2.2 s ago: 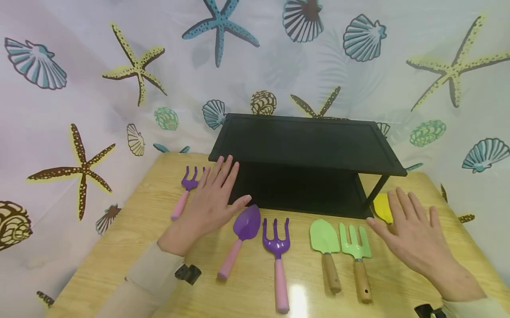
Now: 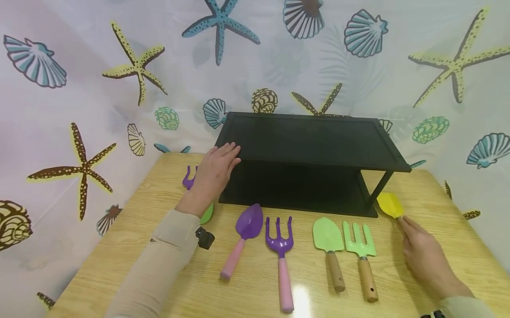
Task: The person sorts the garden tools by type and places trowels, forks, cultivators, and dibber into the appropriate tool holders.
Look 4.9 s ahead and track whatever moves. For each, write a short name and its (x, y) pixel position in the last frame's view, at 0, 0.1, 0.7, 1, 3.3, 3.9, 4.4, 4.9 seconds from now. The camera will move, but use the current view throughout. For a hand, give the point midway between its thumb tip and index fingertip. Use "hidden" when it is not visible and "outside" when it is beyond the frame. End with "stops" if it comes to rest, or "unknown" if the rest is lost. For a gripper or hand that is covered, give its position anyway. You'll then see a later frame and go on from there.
yellow shovel with wooden handle: (394, 213) (395, 211) (410, 197) (421, 183) (367, 132) stops
right hand: (397, 221) (397, 220) (410, 210) (420, 196) (362, 149) (363, 147) (381, 161) (391, 185)

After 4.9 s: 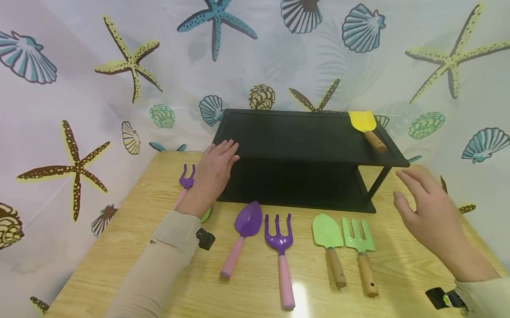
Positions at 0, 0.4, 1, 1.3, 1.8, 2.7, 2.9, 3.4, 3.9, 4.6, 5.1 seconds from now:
green garden fork with wooden handle: (361, 252) (361, 252) (361, 252) (361, 252) (363, 247) (367, 238) (367, 236) (370, 232) (377, 218) (372, 187) (358, 159)
right hand: (390, 181) (392, 209) (366, 241) (352, 255) (358, 256) (367, 247) (368, 245) (371, 242) (379, 234) (377, 204) (360, 175)

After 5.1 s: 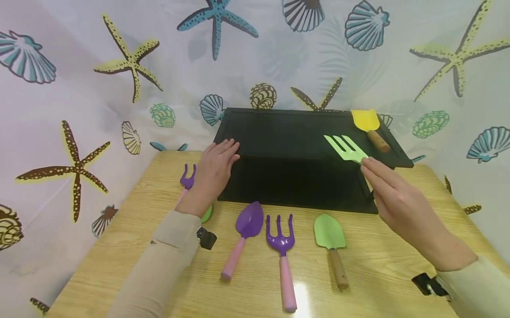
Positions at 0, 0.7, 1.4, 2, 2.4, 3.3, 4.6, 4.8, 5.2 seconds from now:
green garden fork with wooden handle: (361, 160) (342, 136) (332, 131) (331, 131) (332, 131) (335, 132) (335, 185) (333, 192) (342, 191)
right hand: (363, 176) (338, 149) (326, 144) (329, 141) (332, 142) (333, 141) (343, 200) (343, 205) (343, 200)

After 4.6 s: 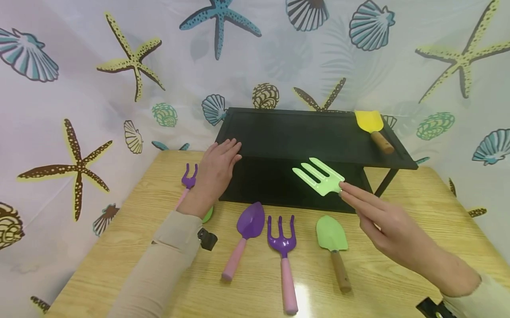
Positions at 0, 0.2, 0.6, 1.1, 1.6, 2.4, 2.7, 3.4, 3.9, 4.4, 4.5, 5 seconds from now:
green garden fork with wooden handle: (339, 187) (337, 193) (344, 193) (352, 189) (353, 184) stops
right hand: (346, 202) (346, 208) (346, 202) (352, 195) (350, 189) (344, 187) (343, 187) (353, 192) (352, 207) (341, 233) (333, 244) (328, 263)

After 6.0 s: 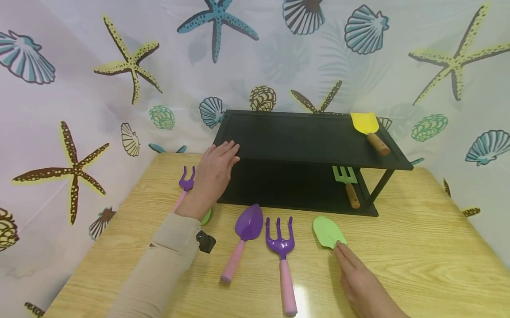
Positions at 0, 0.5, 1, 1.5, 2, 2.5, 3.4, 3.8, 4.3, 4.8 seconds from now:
green trowel with wooden handle: (335, 243) (338, 235) (349, 217) (355, 208) (355, 179) (353, 154) (340, 133) stops
right hand: (335, 255) (342, 247) (353, 233) (359, 225) (357, 197) (351, 171) (333, 146) (330, 144) (327, 141) (331, 145)

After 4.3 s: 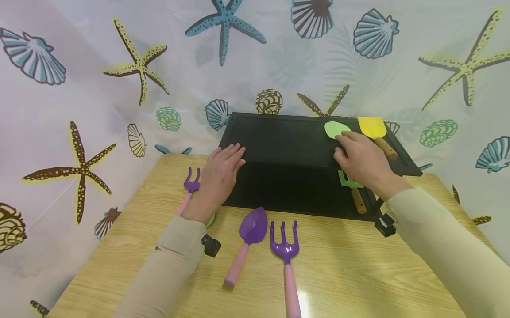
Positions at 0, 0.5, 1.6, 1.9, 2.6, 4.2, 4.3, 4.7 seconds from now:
large purple fork with pink handle: (288, 263) (288, 263) (288, 263) (288, 263) (288, 263) (294, 254) (294, 253) (298, 251)
right hand: (334, 144) (339, 148) (333, 211) (321, 231) (286, 278) (293, 254) (292, 262) (303, 262)

